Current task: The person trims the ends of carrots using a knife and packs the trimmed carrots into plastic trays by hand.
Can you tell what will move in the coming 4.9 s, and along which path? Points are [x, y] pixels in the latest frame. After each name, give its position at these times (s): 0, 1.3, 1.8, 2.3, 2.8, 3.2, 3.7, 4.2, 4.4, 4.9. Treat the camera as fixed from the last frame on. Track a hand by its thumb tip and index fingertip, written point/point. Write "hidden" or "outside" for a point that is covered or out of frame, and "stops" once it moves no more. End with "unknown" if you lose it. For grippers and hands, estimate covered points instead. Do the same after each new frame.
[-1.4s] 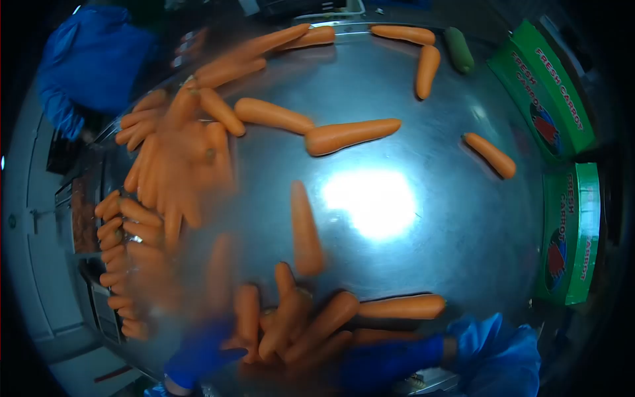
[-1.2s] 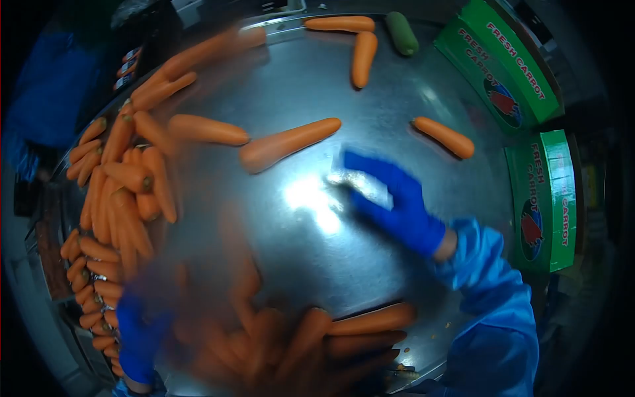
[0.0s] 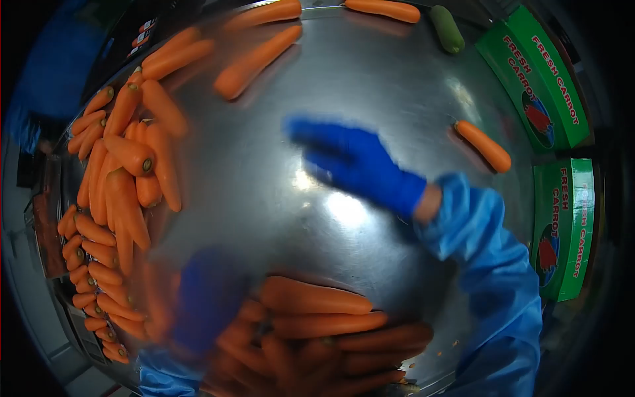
smooth orange carrot: [483, 146] [483, 146] [483, 146] [483, 146] [483, 146] [494, 156] [455, 244] outside outside outside
plump orange carrot: [256, 63] [268, 54] [272, 55] [269, 62] [227, 271] hidden hidden hidden hidden hidden
long orange carrot: [383, 9] hidden hidden [376, 66] [281, 286] [286, 315] stops
left hand: [239, 288]/[232, 269] [271, 54]/[264, 37] [272, 60]/[261, 40] [274, 78]/[260, 54] [211, 279]/[202, 254] [229, 298]/[213, 272] [227, 280]/[207, 255] outside outside outside
right hand: [311, 170]/[297, 128] [387, 43]/[411, 23] [394, 49]/[401, 23] [373, 77]/[377, 48] [296, 319]/[298, 273] [449, 175]/[463, 137] [457, 295]/[476, 266] outside outside outside

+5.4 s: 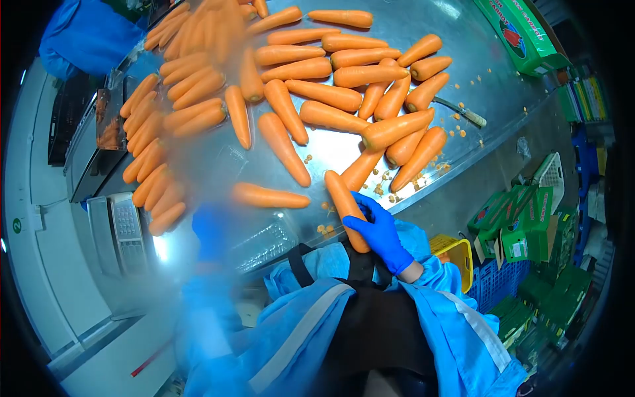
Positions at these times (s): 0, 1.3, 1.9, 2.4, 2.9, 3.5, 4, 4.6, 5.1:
curved-blade knife: [461, 111] [461, 111] [453, 109] [462, 135] [390, 165] [388, 159] [412, 157] [461, 144] [468, 144]
smooth orange carrot: [347, 210] [382, 158] [385, 123] [362, 129] [364, 168] [373, 180] [374, 174] [381, 177] [393, 189]
tapered orange carrot: [270, 197] [308, 141] [338, 147] [320, 158] [318, 198] [339, 203] [327, 193] [336, 196] [348, 203]
left hand: [220, 210]/[215, 205] [325, 161]/[334, 155] [324, 117]/[347, 104] [321, 131]/[317, 113] [297, 170]/[323, 138] [326, 187]/[333, 142] [307, 185]/[322, 136] [324, 163]/[342, 140] [344, 175]/[362, 154]
right hand: [345, 219]/[352, 196] [368, 186]/[380, 147] [469, 123]/[470, 98] [469, 151]/[468, 146] [379, 206]/[386, 162] [378, 201]/[393, 167] [403, 192]/[405, 162] [438, 172]/[443, 150] [452, 169]/[457, 154]

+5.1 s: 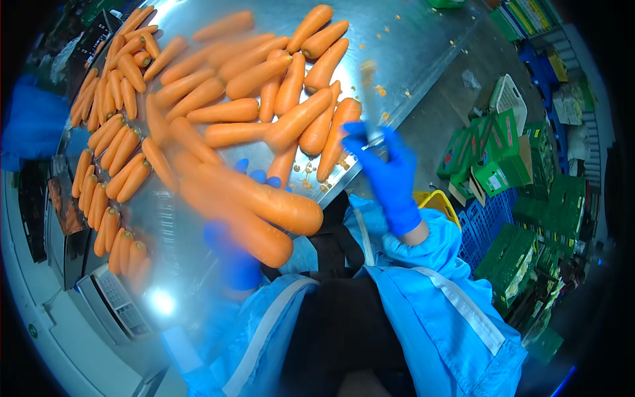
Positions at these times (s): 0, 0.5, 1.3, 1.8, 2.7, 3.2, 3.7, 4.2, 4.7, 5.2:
curved-blade knife: [371, 107] [317, 203] [349, 182] [344, 200] [347, 121] [189, 240] [134, 221] [164, 225] [198, 232] [217, 222]
smooth orange carrot: [266, 202] [263, 203] [273, 202] [281, 206] [270, 248] [197, 241] [175, 239] [174, 216] [175, 274] [163, 285]
tapered orange carrot: [241, 226] [253, 229] [266, 232] [264, 238] [242, 254] [188, 265] [145, 234] [162, 217] [162, 268] [152, 281]
clear plastic tray: [167, 220] [167, 220] [167, 220] [167, 220] [167, 220] [167, 220] [167, 220] [167, 220] [167, 273] [157, 284]
left hand: [225, 202]/[244, 171] [286, 241]/[268, 185] [296, 237]/[276, 188] [301, 244]/[287, 192] [226, 230]/[260, 205] [154, 266]/[167, 221] [152, 245]/[136, 238] [177, 231]/[145, 219] [176, 286]/[148, 268] [184, 276]/[165, 259]
right hand: [350, 145]/[353, 126] [337, 219]/[333, 196] [361, 199]/[360, 181] [364, 209]/[361, 189] [344, 137]/[350, 118] [218, 268]/[204, 227] [161, 233]/[165, 217] [188, 235]/[188, 225] [226, 244]/[221, 233] [243, 235]/[236, 226]

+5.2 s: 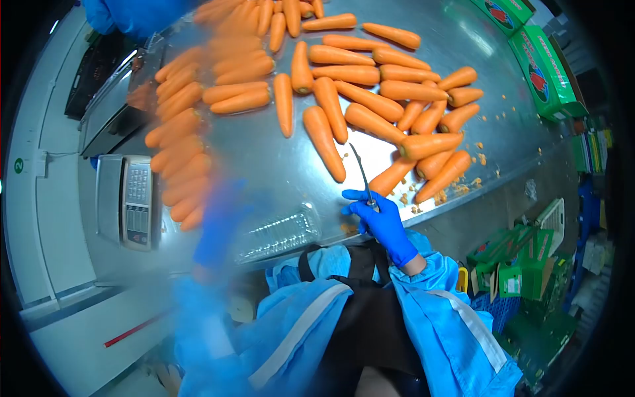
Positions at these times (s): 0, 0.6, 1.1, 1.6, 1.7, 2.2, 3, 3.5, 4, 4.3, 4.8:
curved-blade knife: [364, 181] [379, 198] [374, 198] [364, 185] [351, 173] [342, 149] [425, 171] [459, 203] [444, 208] [472, 207] [458, 214]
thick orange carrot: [323, 142] [323, 142] [323, 142] [323, 142] [323, 142] [330, 139] [397, 218] [417, 208] [424, 206] [420, 214] [426, 226]
slender orange carrot: [284, 103] [284, 103] [284, 103] [284, 103] [284, 103] [283, 98] [371, 170] [412, 186] [431, 182] [430, 187] [440, 197]
clear plastic tray: [273, 236] [279, 232] [278, 232] [270, 188] [270, 181] [270, 172] stops
left hand: [247, 214]/[242, 187] [272, 224]/[273, 211] [266, 222]/[268, 213] [259, 177]/[264, 163] [262, 171]/[264, 156] [292, 118]/[280, 110] [381, 154]/[375, 137] [427, 224]/[419, 159] [448, 216]/[448, 160] [439, 227]/[446, 166] [443, 239]/[457, 177]
right hand: [354, 207]/[348, 196] [367, 224]/[364, 212] [365, 224]/[361, 212] [358, 204]/[359, 189] [347, 192]/[355, 168] [345, 172]/[355, 147] [412, 207]/[418, 178] [444, 211]/[451, 192] [460, 225]/[467, 214] [473, 226]/[477, 215] [472, 226]/[476, 217]

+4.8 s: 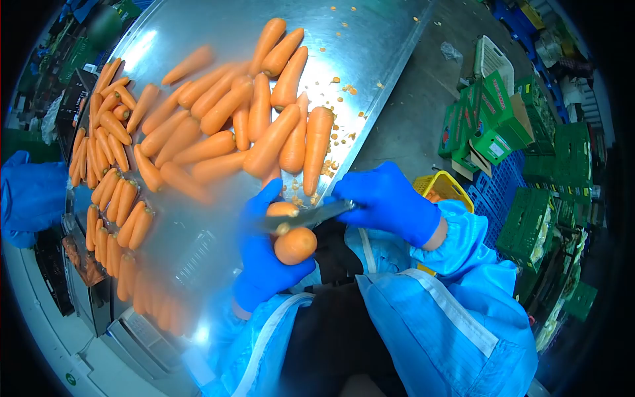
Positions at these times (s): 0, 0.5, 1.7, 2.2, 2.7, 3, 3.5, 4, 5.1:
curved-blade knife: [310, 216] [327, 127] [290, 170] [366, 159] [233, 221] [200, 208] [183, 242] [216, 207] [266, 218]
thick orange carrot: [295, 245] [262, 229] [287, 259] [228, 240] [214, 250] [197, 238] [190, 260] stops
slender orange carrot: [281, 214] [240, 257] [256, 268] [212, 268] [180, 293] [181, 283] [185, 283] [193, 280] [193, 280]
left hand: [313, 251]/[274, 187] [210, 233]/[253, 186] [249, 235]/[281, 214] [184, 240]/[199, 205] [171, 290]/[163, 264] [189, 281]/[180, 267] [203, 289]/[192, 279] [167, 263]/[165, 260] [170, 278]/[166, 278]
right hand: [340, 211]/[338, 197] [314, 175]/[307, 144] [289, 227]/[277, 221] [352, 177]/[347, 142] [230, 261]/[227, 236] [204, 246]/[204, 226] [198, 262]/[186, 246] [223, 236]/[220, 227] [271, 248]/[264, 240]

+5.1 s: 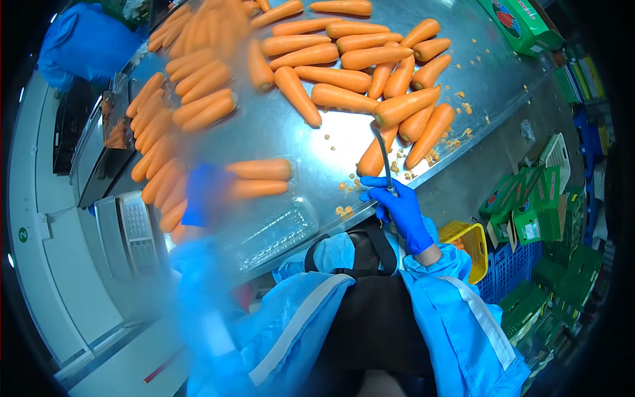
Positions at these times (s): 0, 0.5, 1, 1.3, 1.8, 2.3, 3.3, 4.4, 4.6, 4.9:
curved-blade knife: [384, 161] [374, 164] [371, 168] [368, 167] [388, 158] [372, 163] [353, 164] [368, 168] [369, 176] [380, 159]
thick orange carrot: [260, 170] [260, 170] [260, 170] [260, 170] [260, 170] [261, 165] [220, 120] stops
slender orange carrot: [255, 189] [255, 189] [255, 189] [255, 189] [255, 189] [255, 184] [214, 139] stops
clear plastic tray: [256, 180] [256, 180] [256, 180] [256, 180] [256, 180] [261, 174] [218, 130] stops
clear plastic tray: [274, 235] [274, 235] [274, 235] [274, 235] [274, 235] [274, 235] [274, 235] [281, 227] [281, 221] [267, 183]
left hand: [216, 177]/[210, 175] [218, 171]/[218, 166] [236, 159]/[232, 164] [230, 156]/[232, 156] [319, 174]/[324, 157] [259, 199]/[250, 167] [270, 227]/[263, 213] [262, 225]/[259, 213] [252, 206]/[251, 195] [245, 170]/[244, 156]
right hand: [374, 190]/[366, 181] [365, 191]/[360, 182] [364, 194]/[359, 184] [364, 192]/[357, 183] [375, 186]/[370, 176] [365, 186]/[358, 178] [354, 191]/[348, 182] [364, 193]/[357, 183] [362, 193]/[355, 183] [375, 181]/[369, 171]

